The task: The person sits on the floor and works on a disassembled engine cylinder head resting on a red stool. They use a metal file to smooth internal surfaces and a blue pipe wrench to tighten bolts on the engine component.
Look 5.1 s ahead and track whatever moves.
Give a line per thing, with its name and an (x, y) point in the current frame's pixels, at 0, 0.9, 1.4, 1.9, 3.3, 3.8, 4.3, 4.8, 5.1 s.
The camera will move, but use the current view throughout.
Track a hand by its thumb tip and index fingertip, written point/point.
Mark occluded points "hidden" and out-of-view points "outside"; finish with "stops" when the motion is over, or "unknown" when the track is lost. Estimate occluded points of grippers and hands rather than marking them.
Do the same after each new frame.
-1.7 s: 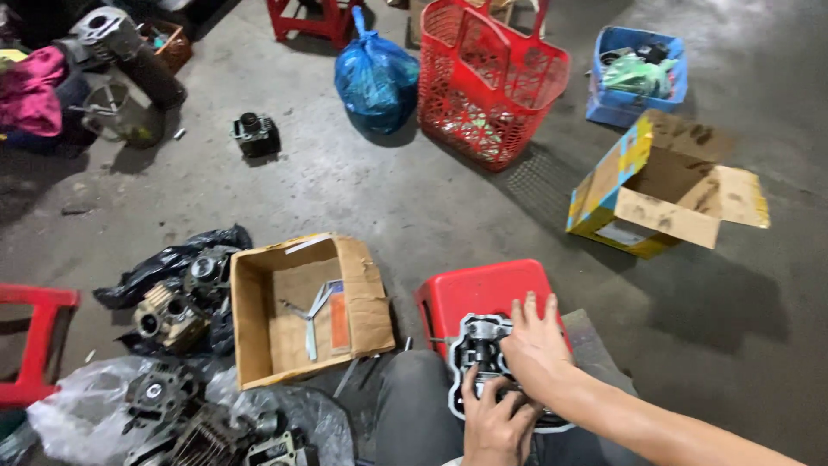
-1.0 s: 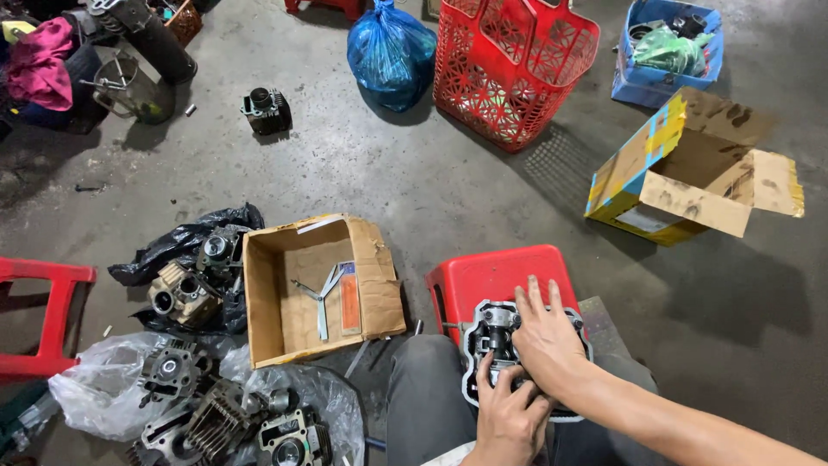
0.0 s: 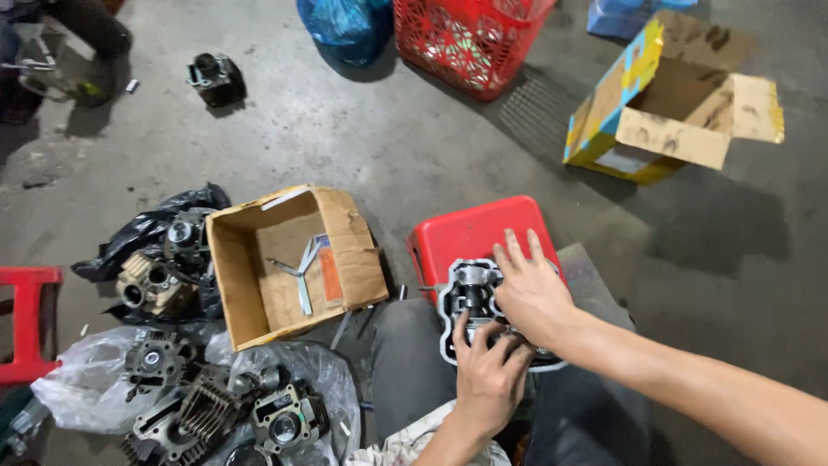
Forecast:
silver engine cylinder head: (499, 315) (517, 307) (509, 311) (508, 317) stops
blue T-handle socket wrench: hidden hidden hidden hidden hidden (317, 459) (200, 430) (544, 177) (558, 180)
left hand: (531, 357)/(534, 345) (473, 354)/(478, 341) (467, 353)/(473, 342) (463, 356)/(467, 345) (368, 432)/(365, 416) outside (190, 446)/(180, 424) (546, 225)/(532, 207) (585, 206)/(559, 192)
right hand: (514, 297)/(515, 279) (492, 294)/(501, 296) (486, 297)/(496, 294) (492, 304)/(497, 296) (582, 288)/(561, 271) (634, 277)/(623, 266) (649, 312)/(639, 288) (513, 256)/(504, 215) (536, 230)/(525, 214)

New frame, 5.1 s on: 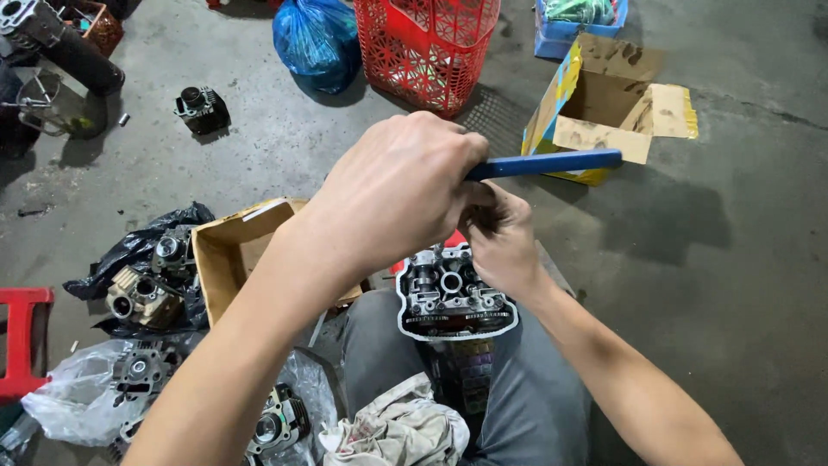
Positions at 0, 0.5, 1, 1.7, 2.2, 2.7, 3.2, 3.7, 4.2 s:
blue T-handle socket wrench: (463, 171) (467, 166) (460, 196) (456, 222) (444, 190) (421, 184) (396, 194) (418, 256) (427, 202)
left hand: (469, 185)/(449, 177) (459, 179)/(482, 150) (460, 200)/(387, 174) (434, 301)/(407, 258) (420, 265)/(433, 235) (415, 266)/(426, 245) (388, 187)/(364, 161) (438, 252)/(386, 260) (412, 264)/(414, 241)
right hand: (464, 218)/(449, 203) (465, 252)/(467, 175) (594, 153)/(550, 165) (339, 243)/(347, 229) (450, 203)/(416, 156) (414, 206)/(417, 182) (451, 231)/(436, 196) (457, 204)/(449, 199) (351, 157)/(329, 76)

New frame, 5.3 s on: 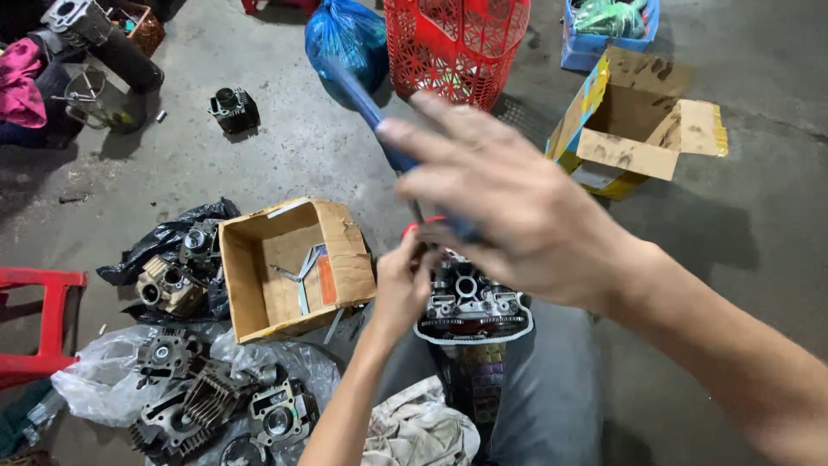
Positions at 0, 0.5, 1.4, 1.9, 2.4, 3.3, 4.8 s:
silver engine cylinder head: (471, 294) (471, 294) (471, 294) (471, 294) (471, 294) (473, 261) (482, 271)
blue T-handle socket wrench: (404, 158) (521, 249) (497, 264) (469, 249) (486, 299) (467, 229) (498, 295)
left hand: (427, 254)/(432, 235) (468, 317)/(485, 298) (460, 311)/(474, 298) (490, 277)/(449, 191) (516, 287)/(458, 262) (465, 234)/(414, 224) (510, 313)/(507, 250)
right hand: (444, 212)/(415, 213) (477, 261)/(493, 228) (489, 290)/(515, 275) (499, 307)/(475, 219) (529, 323)/(528, 306) (493, 198)/(479, 206) (542, 418)/(507, 323)

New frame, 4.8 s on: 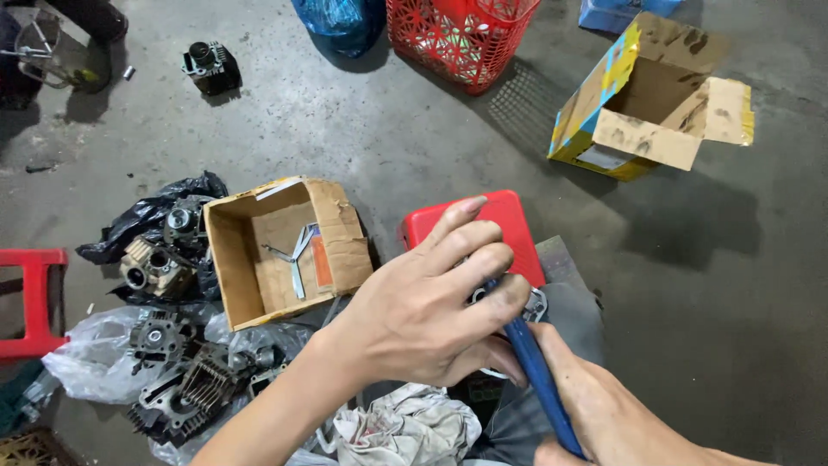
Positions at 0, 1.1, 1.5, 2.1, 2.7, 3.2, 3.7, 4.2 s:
silver engine cylinder head: (498, 311) (476, 302) (476, 300) (482, 290) stops
blue T-handle socket wrench: (510, 321) (486, 315) (521, 301) (527, 234) (538, 170) (492, 153) (511, 167) (504, 185)
left hand: (528, 358)/(528, 290) (486, 352)/(455, 306) (488, 318)/(417, 286) (471, 283)/(427, 231) (466, 284)/(423, 235) (466, 285)/(420, 238) (470, 168)/(527, 104) (531, 193)/(505, 145)
right hand: (551, 447)/(515, 340) (621, 385)/(462, 348) (538, 366)/(513, 338) (530, 259)/(530, 243) (537, 193)/(540, 191) (487, 184)/(506, 209) (516, 221)/(537, 196) (519, 259)/(491, 228)

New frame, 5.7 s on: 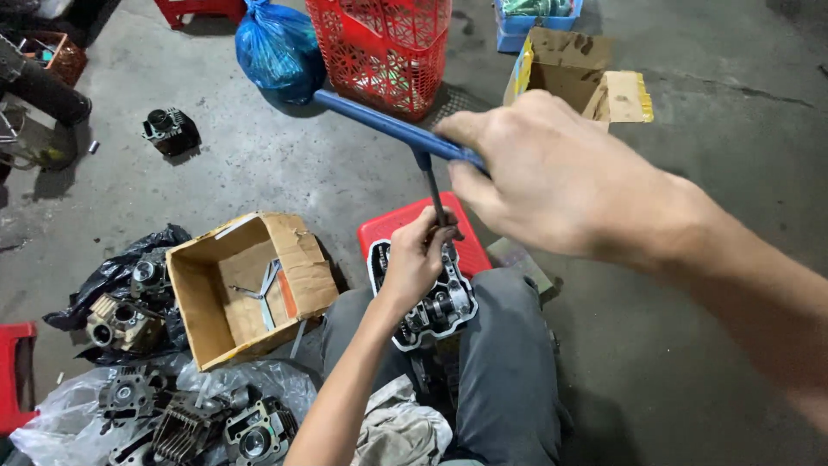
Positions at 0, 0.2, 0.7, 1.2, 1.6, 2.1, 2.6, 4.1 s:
blue T-handle socket wrench: (420, 140) (433, 145) (442, 223) (483, 149) (498, 197) (489, 223) (506, 275) (426, 240)
left hand: (445, 235)/(453, 218) (442, 235)/(448, 223) (450, 255)/(455, 246) (460, 260)/(473, 249) (462, 274)/(474, 258) (519, 249)/(480, 178) (512, 283)/(486, 226) (415, 297)/(429, 276)
right hand: (473, 168)/(455, 157) (478, 179)/(478, 183) (540, 211)/(496, 155) (554, 151)/(515, 116) (551, 253)/(531, 210) (531, 315)/(473, 237) (581, 345)/(546, 254) (465, 317)/(441, 242)

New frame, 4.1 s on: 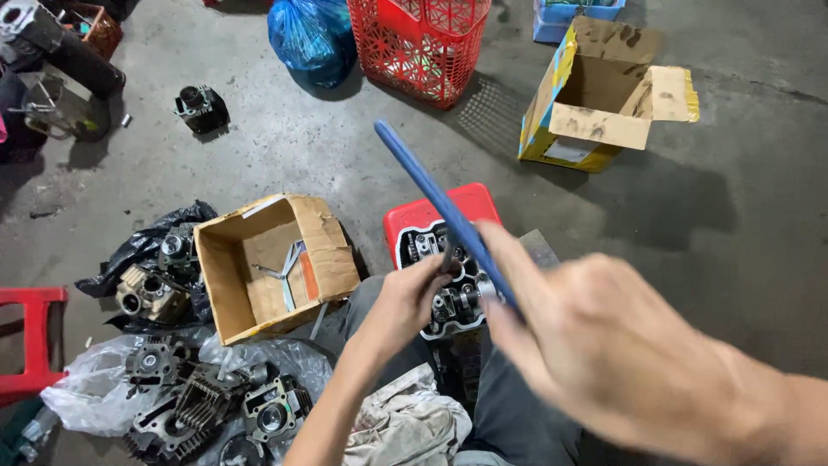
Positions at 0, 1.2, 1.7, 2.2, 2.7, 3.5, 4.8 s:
blue T-handle socket wrench: (458, 228) (467, 318) (388, 238) (426, 280) (472, 301) (495, 337) (505, 262)
left hand: (440, 285)/(455, 266) (454, 358)/(423, 323) (435, 293)/(432, 273) (436, 322)/(449, 305) (458, 332)/(450, 271) (489, 384)/(463, 282) (493, 303)/(504, 298)
right hand: (499, 304)/(479, 228) (428, 244)/(434, 235) (328, 138)/(307, 108) (482, 340)/(451, 287) (491, 421)/(452, 347) (545, 377)/(517, 335) (585, 329)/(552, 260)

